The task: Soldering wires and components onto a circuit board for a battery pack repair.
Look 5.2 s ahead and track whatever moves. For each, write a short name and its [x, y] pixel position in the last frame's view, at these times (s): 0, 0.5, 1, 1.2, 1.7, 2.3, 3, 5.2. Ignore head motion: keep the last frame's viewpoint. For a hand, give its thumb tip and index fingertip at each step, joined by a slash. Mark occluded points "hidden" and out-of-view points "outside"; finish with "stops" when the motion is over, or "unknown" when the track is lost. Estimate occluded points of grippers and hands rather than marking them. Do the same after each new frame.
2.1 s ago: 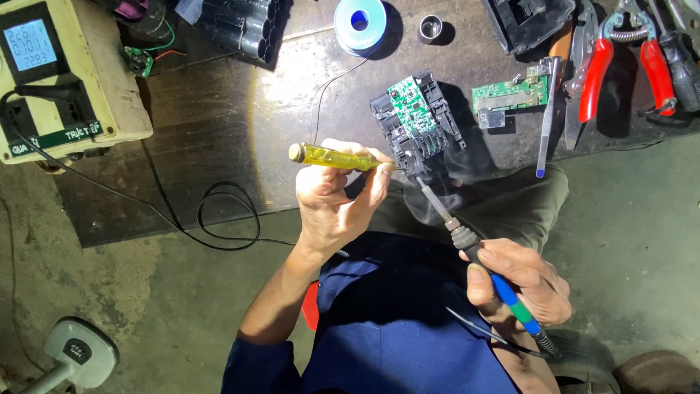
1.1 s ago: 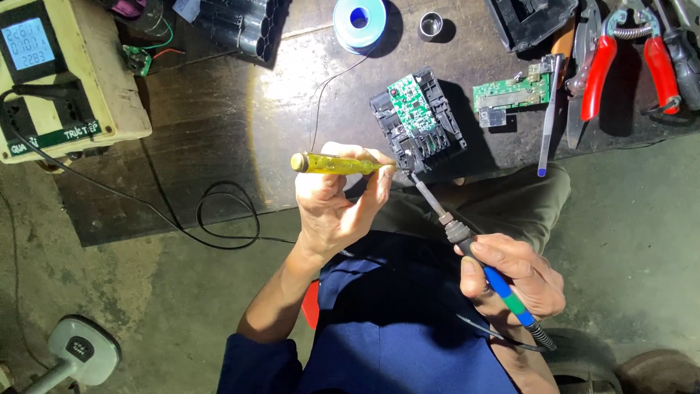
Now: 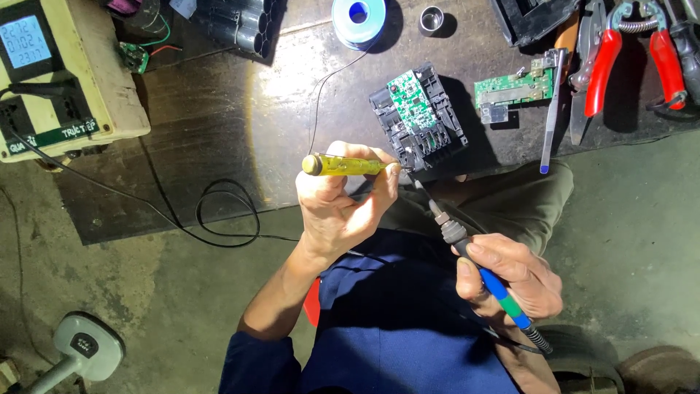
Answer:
soldering iron: [468, 250] [466, 251] [468, 251] [499, 278] [522, 282] [524, 280] [529, 278] [533, 273]
right hand: [462, 253]/[470, 247] [457, 250]/[467, 249] [458, 258]/[472, 252] [487, 291]/[511, 287] [506, 306]/[516, 304] [517, 293]/[526, 287] [532, 291]/[532, 285] [541, 290]/[517, 265]

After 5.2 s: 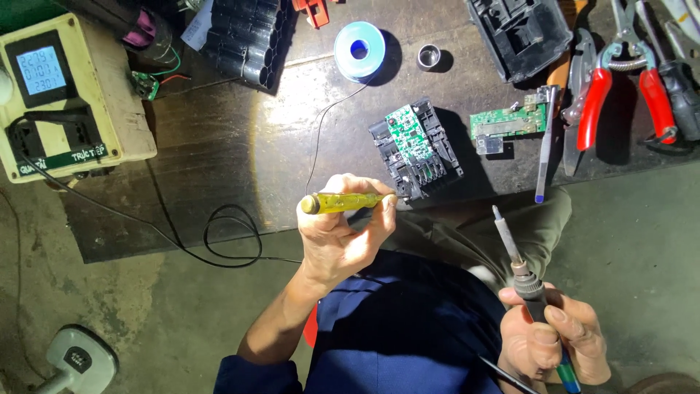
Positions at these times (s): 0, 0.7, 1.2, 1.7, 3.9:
yellow tester screwdriver: [348, 201] [349, 196] [357, 194] [375, 131] [445, 55]
soldering iron: [535, 301] [549, 300] [544, 300] [596, 328] hidden
left hand: [392, 202]/[373, 191] [391, 196]/[377, 193] [391, 197]/[375, 192] [415, 191]/[394, 162] [435, 295]/[458, 283]
right hand: [543, 317]/[519, 292] [575, 325]/[557, 306] [583, 332]/[560, 313] [625, 389]/[608, 337] unknown

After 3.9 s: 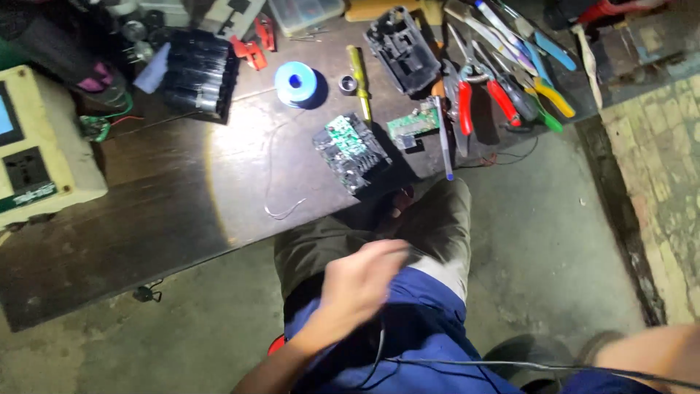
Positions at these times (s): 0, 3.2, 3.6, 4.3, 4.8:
pen with blue tip: [443, 138] [443, 138] [443, 138] [462, 146] [521, 80]
left hand: [395, 270]/[410, 255] [343, 251]/[344, 243] [355, 255]/[356, 247] [365, 229]/[364, 218] [377, 197]/[320, 127]

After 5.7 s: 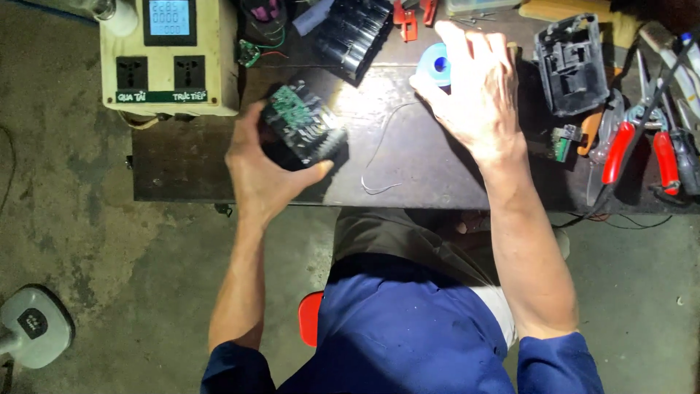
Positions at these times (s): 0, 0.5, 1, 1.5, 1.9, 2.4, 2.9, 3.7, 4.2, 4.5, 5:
blue solder wire spool: [437, 66] [637, 366] [478, 298] [469, 290] [456, 287] [449, 290] [431, 278] [411, 243] [432, 308] [407, 261] [436, 275]
battery pack with circuit board: [303, 123] [388, 151] [410, 155] stops
left hand: [322, 160]/[261, 103] [387, 191]/[356, 117] [409, 213]/[382, 129] [414, 209]/[401, 129] [420, 206]/[405, 124] [399, 229]/[361, 179] [439, 287]/[437, 256] [414, 259]/[403, 230] [428, 320]/[440, 286] [404, 263]/[413, 249] [435, 284]/[431, 264]
right hand: [414, 78]/[443, 27] outside/[615, 335] [482, 311]/[465, 278] [472, 296]/[455, 270] [459, 296]/[441, 268] [448, 300]/[435, 271] [428, 291]/[436, 257] [428, 310]/[416, 301] [469, 260]/[460, 256] [429, 304]/[423, 297] [446, 295]/[444, 289]

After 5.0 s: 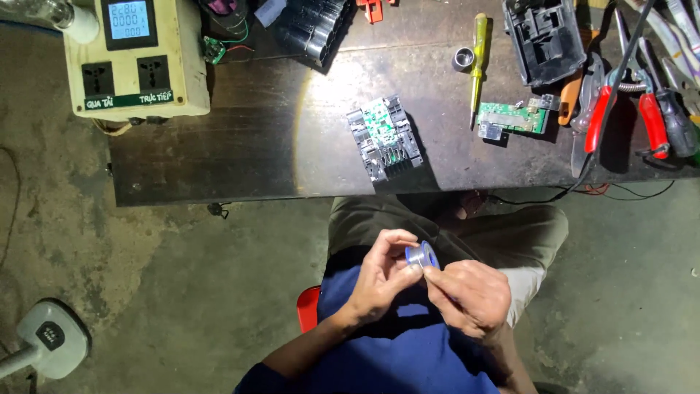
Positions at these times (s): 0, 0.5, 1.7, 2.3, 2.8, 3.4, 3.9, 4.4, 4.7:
blue solder wire spool: [421, 258] [451, 268] hidden hidden hidden hidden hidden hidden hidden
black and teal box: hidden hidden hidden hidden [345, 203] [345, 203] [333, 192] [335, 205] [338, 208]
left hand: [419, 268]/[415, 248] [452, 282]/[444, 253] [443, 63]/[431, 23] [393, 187]/[352, 111] [387, 194]/[348, 149] [332, 226]/[331, 218] [322, 203]/[318, 203] [364, 227]/[365, 223] [341, 211]/[329, 203]
right hand: [429, 278]/[426, 271] [451, 297]/[454, 295] [458, 257]/[458, 255] [431, 264]/[443, 270] [439, 250]/[441, 248] [443, 254]/[447, 251] [439, 251]/[440, 248] [427, 246]/[429, 249] [432, 246]/[434, 248]

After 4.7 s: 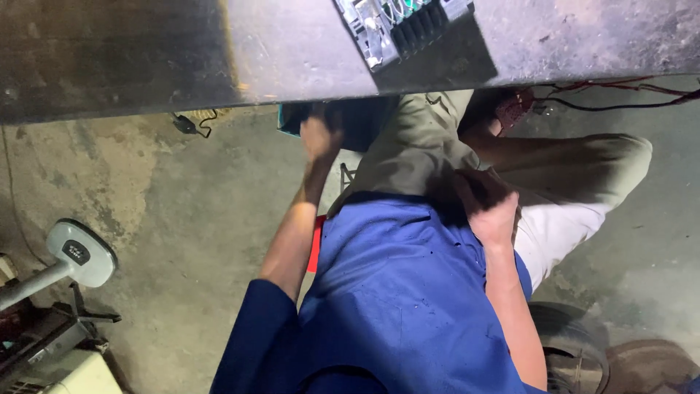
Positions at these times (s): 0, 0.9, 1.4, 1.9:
black and teal box: [337, 121] [343, 124] [351, 127] [343, 122]
left hand: [343, 125]/[327, 115] [336, 100]/[316, 112] [343, 102]/[332, 103] [347, 101]/[343, 95]

